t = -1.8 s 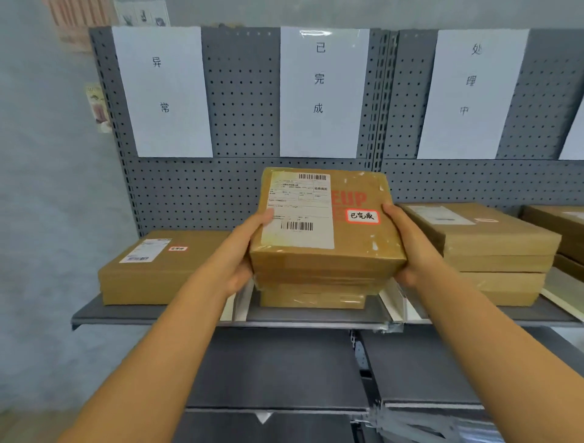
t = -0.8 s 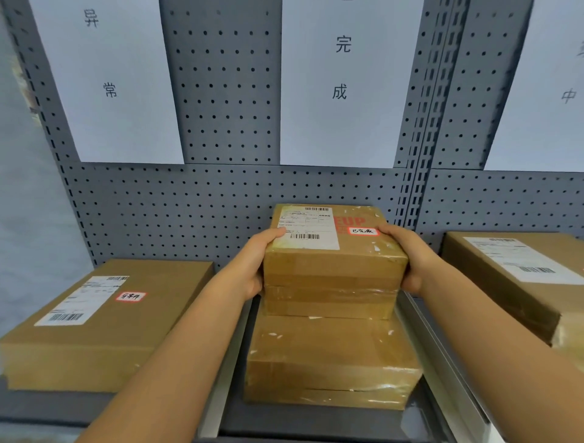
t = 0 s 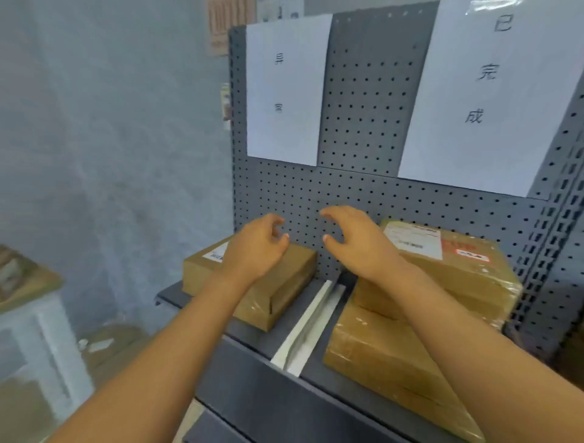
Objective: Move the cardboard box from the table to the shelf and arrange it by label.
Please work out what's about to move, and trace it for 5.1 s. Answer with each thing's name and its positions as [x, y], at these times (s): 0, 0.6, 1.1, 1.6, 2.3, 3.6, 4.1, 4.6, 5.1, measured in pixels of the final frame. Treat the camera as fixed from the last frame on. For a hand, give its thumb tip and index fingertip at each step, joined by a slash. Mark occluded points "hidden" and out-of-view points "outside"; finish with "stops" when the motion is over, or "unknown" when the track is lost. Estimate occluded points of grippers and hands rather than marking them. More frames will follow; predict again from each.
left hand: [286, 233]/[282, 220] outside unknown
right hand: [325, 233]/[321, 209] outside outside unknown

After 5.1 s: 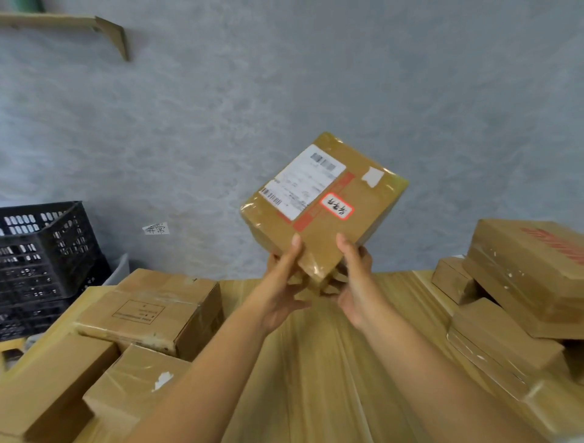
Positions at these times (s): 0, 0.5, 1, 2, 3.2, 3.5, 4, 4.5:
taped cardboard box with 异常件 sticker: [323, 208] [331, 252] [334, 210] [386, 257] hidden hidden hidden hidden
left hand: [303, 240]/[299, 245] [284, 235]/[294, 237] [293, 211]/[293, 216] [341, 226]/[344, 235] unknown
right hand: [336, 237]/[343, 239] [388, 234]/[367, 237] [380, 224]/[366, 230] [440, 253]/[405, 253] unknown

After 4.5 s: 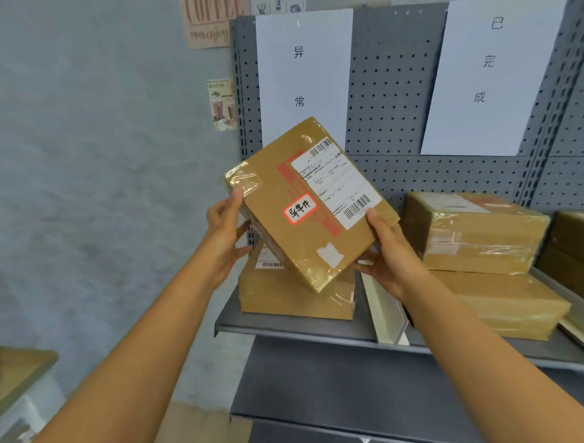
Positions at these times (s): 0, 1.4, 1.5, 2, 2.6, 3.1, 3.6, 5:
left hand: [242, 185]/[235, 193] [215, 214]/[206, 206] [172, 239]/[161, 227] outside outside outside outside outside
right hand: [364, 212]/[366, 213] [236, 198]/[226, 180] [204, 219]/[191, 200] outside outside outside outside outside

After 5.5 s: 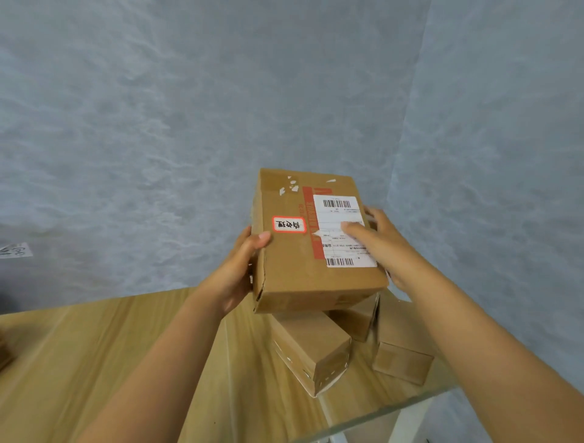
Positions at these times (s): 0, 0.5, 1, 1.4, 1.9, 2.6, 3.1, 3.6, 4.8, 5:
MAKEUP cardboard box with 待处理 sticker: [316, 239] [309, 212] [324, 200] [327, 254] [347, 251] [356, 229] [462, 270] hidden hidden hidden
left hand: [273, 232]/[271, 225] [291, 218]/[256, 213] [257, 214]/[209, 212] [317, 212]/[320, 211] [319, 212]/[332, 221] [313, 201]/[335, 206] [408, 235]/[433, 245] unknown
right hand: [340, 225]/[350, 211] [363, 225]/[357, 234] [361, 222]/[378, 186] [384, 229]/[362, 201] [396, 193]/[398, 181] [407, 201]/[383, 203] [562, 257]/[508, 259] unknown

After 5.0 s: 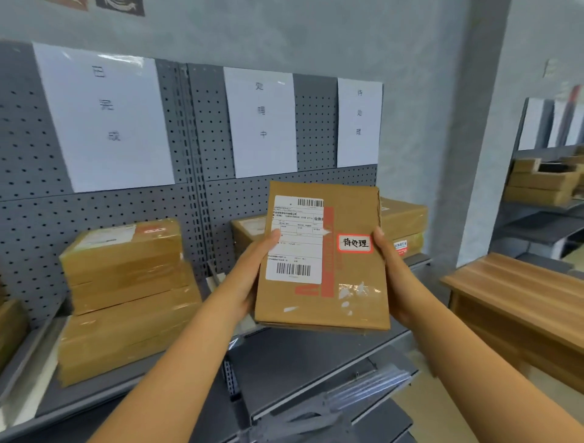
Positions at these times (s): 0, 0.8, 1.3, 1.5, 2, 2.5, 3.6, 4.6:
MAKEUP cardboard box with 待处理 sticker: [323, 255] [411, 199] [393, 180] [388, 174] [390, 189] [383, 191] [389, 183] hidden
left hand: [286, 233]/[298, 234] [393, 185]/[386, 190] [368, 164]/[371, 170] [363, 159]/[366, 167] [365, 161]/[337, 179] [378, 172]/[357, 181] [350, 211]/[336, 206] unknown
right hand: [373, 230]/[345, 238] [444, 177]/[415, 190] [420, 159]/[400, 167] [417, 154]/[397, 162] [407, 157]/[390, 167] [393, 161]/[388, 175] [352, 206]/[338, 192] unknown

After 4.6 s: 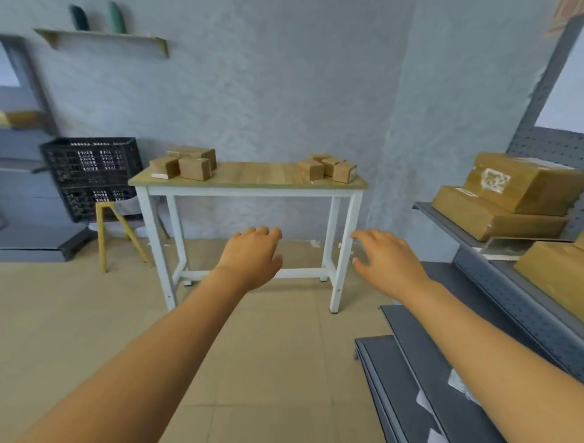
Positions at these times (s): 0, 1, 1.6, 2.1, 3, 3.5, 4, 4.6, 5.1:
small cardboard box with white label and 已完成 sticker: [195, 168] [195, 168] [195, 168] [193, 166] [184, 140] [186, 135] [187, 129] [203, 125] [222, 133]
left hand: [281, 252]/[278, 234] [188, 183]/[184, 176] [186, 160]/[182, 157] [188, 161]/[182, 164] [176, 135]/[176, 137] [176, 136]/[177, 133] [180, 132]/[180, 133] [194, 131]/[193, 136] [203, 140]/[203, 136]
right hand: [356, 256]/[352, 233] [221, 182]/[220, 173] [209, 165]/[211, 159] [194, 171]/[200, 164] [188, 142]/[192, 132] [192, 134]/[198, 135] [195, 127]/[205, 132] [206, 128]/[216, 126] [226, 128]/[233, 133]

